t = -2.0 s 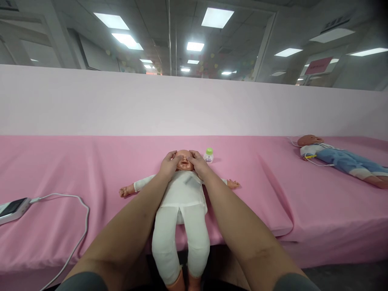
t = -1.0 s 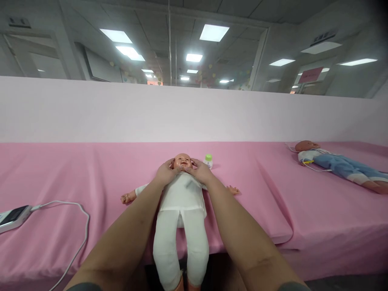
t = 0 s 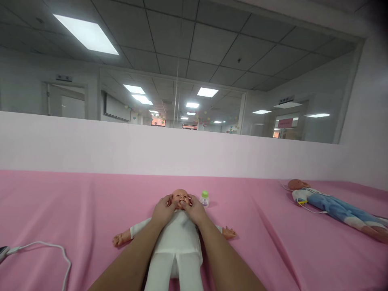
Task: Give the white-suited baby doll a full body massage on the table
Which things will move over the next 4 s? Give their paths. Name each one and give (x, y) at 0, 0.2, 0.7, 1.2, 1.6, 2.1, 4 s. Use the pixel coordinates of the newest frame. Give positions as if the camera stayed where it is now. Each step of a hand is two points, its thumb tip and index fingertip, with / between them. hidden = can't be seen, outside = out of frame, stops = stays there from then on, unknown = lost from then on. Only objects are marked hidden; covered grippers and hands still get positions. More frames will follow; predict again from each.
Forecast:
left hand: (177, 199)/(176, 197) (177, 199)/(175, 197) (178, 199)/(175, 196) (177, 198)/(175, 195) (161, 216)/(158, 208) (126, 234)/(120, 239) unknown
right hand: (182, 203)/(185, 196) (181, 203)/(187, 196) (181, 201)/(188, 195) (186, 200)/(188, 193) (197, 215)/(201, 207) (231, 243)/(231, 238) (218, 207)/(217, 211)

